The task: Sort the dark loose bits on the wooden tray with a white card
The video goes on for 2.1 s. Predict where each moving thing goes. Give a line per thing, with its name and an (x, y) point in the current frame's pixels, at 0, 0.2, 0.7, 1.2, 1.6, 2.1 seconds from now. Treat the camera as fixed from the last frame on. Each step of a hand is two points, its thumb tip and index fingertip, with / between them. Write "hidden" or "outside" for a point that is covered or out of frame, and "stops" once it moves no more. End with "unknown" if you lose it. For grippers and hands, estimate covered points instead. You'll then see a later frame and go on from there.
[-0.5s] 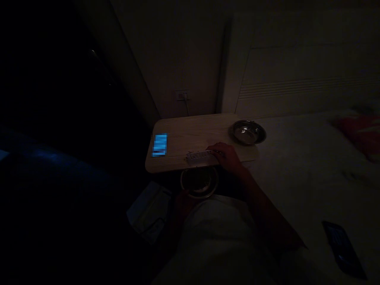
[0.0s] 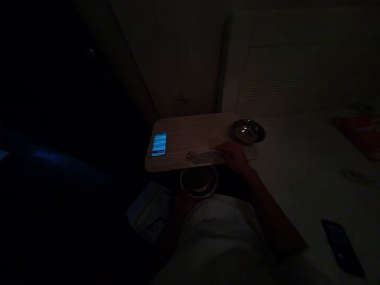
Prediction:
white printed card: (208, 156) (208, 157) (206, 162) (218, 151) (213, 150) (213, 152)
right hand: (217, 152)/(212, 151) (219, 152)/(214, 151) (216, 157)/(212, 152) (229, 148)/(227, 144) (223, 147)/(220, 143) (222, 148)/(220, 144)

